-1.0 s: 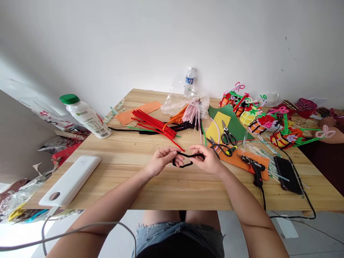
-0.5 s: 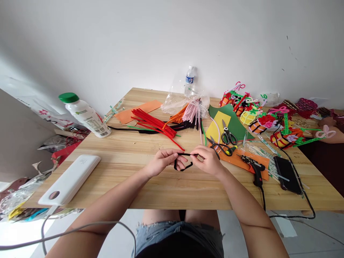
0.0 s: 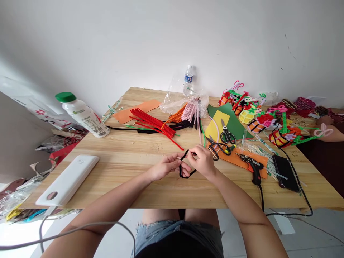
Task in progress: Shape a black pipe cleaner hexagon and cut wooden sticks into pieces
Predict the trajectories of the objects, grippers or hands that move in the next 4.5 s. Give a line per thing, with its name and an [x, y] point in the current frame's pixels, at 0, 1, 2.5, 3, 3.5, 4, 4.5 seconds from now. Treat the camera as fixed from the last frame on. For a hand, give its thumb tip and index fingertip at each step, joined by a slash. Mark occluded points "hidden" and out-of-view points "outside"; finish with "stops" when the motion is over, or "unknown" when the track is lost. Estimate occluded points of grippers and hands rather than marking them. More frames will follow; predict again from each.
left hand: [182, 161]/[190, 157] [177, 153]/[178, 155] [175, 157]/[181, 145] [181, 163]/[184, 158] [181, 158]/[183, 158] [182, 159]/[184, 162] [182, 160]/[182, 163]
right hand: [192, 151]/[190, 155] [191, 151]/[190, 151] [192, 151]/[191, 150] [187, 154]/[185, 153] [189, 153]/[186, 152] [186, 155]/[182, 155] [185, 157]/[181, 157]

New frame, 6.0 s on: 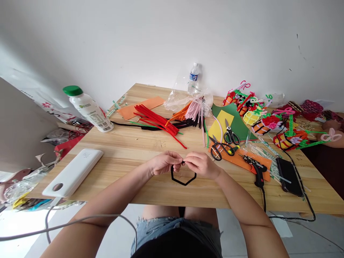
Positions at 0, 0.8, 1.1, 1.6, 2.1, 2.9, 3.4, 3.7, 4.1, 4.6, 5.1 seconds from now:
black pipe cleaner: [184, 173] [187, 171] [184, 168] [183, 173] [184, 167] [185, 165] [185, 175] [185, 168] [188, 165] [188, 163] [188, 155]
left hand: [184, 161]/[184, 164] [185, 163]/[186, 166] [185, 159]/[182, 162] [186, 161]/[181, 164] [184, 158]/[183, 161] [187, 160]/[183, 164] [184, 165]/[186, 166] [182, 156]/[182, 159] [187, 157]/[184, 160] [183, 153]/[178, 157] [180, 147]/[178, 151]
right hand: [188, 163]/[182, 164] [186, 160]/[188, 162] [186, 158]/[187, 157] [188, 160]/[184, 162] [188, 158]/[187, 160] [188, 161]/[187, 163] [185, 161]/[188, 164] [188, 156]/[185, 156] [188, 156]/[183, 152] [190, 154]/[190, 154] [196, 146]/[192, 144]

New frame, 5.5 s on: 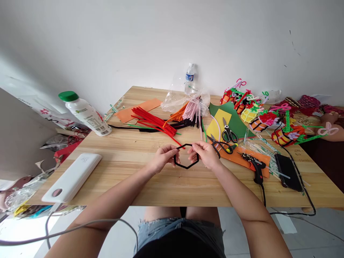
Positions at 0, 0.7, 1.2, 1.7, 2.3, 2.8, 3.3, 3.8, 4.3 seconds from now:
black pipe cleaner: [187, 156] [182, 153] [185, 161] [186, 155] [187, 149] [187, 148] [185, 143] [184, 151] [184, 153]
right hand: [193, 144]/[191, 147] [192, 143]/[188, 148] [188, 150]/[184, 151] [191, 147]/[186, 149] [197, 142]/[195, 147] [197, 140]/[194, 144] [193, 145]/[193, 152] [192, 152]/[194, 159] [191, 156]/[194, 162]

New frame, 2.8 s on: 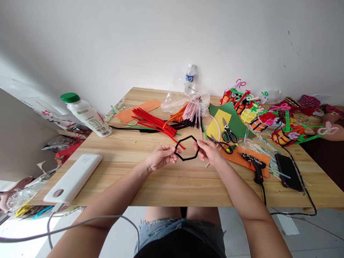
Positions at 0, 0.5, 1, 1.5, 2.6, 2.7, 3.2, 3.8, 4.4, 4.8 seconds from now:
black pipe cleaner: [187, 148] [185, 143] [184, 151] [183, 153] [186, 157] [187, 160] stops
red pipe cleaner: [169, 136] [169, 136] [169, 136] [169, 136] [169, 136] [169, 136] [169, 136] [169, 136] [169, 136] [164, 131]
left hand: [176, 149]/[178, 151] [175, 147]/[174, 149] [176, 145]/[176, 152] [174, 147]/[174, 150] [181, 152]/[177, 157] [182, 154]/[175, 159] [179, 155]/[181, 155] [167, 143]/[168, 143] [162, 143]/[164, 143] [163, 144]/[165, 142]
right hand: [197, 140]/[194, 144] [193, 145]/[193, 152] [192, 152]/[193, 159] [191, 156]/[194, 162] [191, 152]/[192, 156] [191, 155]/[194, 158] [193, 157]/[193, 157] [202, 146]/[206, 149] [204, 143]/[208, 147] [177, 146]/[181, 145]

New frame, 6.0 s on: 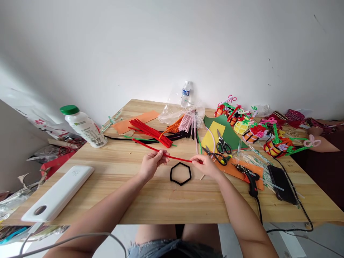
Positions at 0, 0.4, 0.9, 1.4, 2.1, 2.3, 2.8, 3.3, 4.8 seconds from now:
red pipe cleaner: [162, 153] [165, 158] [167, 158] [168, 159] [165, 155] [165, 155] [165, 156] [165, 156] [159, 165]
left hand: [165, 151]/[167, 152] [165, 151]/[167, 153] [168, 154]/[170, 154] [169, 155]/[172, 155] [164, 150]/[166, 153] [163, 150]/[164, 153] [163, 150]/[163, 154] [163, 151]/[163, 154] [159, 150]/[157, 153]

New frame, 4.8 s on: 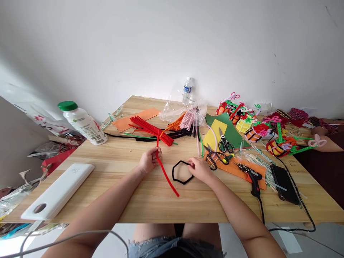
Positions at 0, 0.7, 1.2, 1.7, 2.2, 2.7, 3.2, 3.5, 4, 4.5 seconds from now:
black pipe cleaner: [183, 172] [184, 146] stops
red pipe cleaner: [160, 163] [164, 165] [166, 151] stops
thin wooden stick: [205, 176] [205, 176] [205, 176] [205, 176] [199, 170] [185, 167] [188, 170] [188, 173] [192, 175] [185, 173]
left hand: [160, 148]/[158, 152] [163, 150]/[162, 153] [162, 151]/[163, 150] [164, 150]/[166, 152] [174, 160]/[174, 162] [177, 165]/[176, 167] [179, 169]/[181, 170] [179, 169]/[182, 172] [179, 167]/[179, 168] [176, 166]/[178, 168]
right hand: [190, 166]/[187, 164] [196, 150]/[194, 152] [198, 162]/[195, 165] [200, 169]/[198, 172] [196, 170]/[196, 171] [183, 168]/[181, 168] [184, 168]/[184, 176] [183, 171]/[181, 176] [185, 169]/[182, 172] [175, 174]/[182, 178]

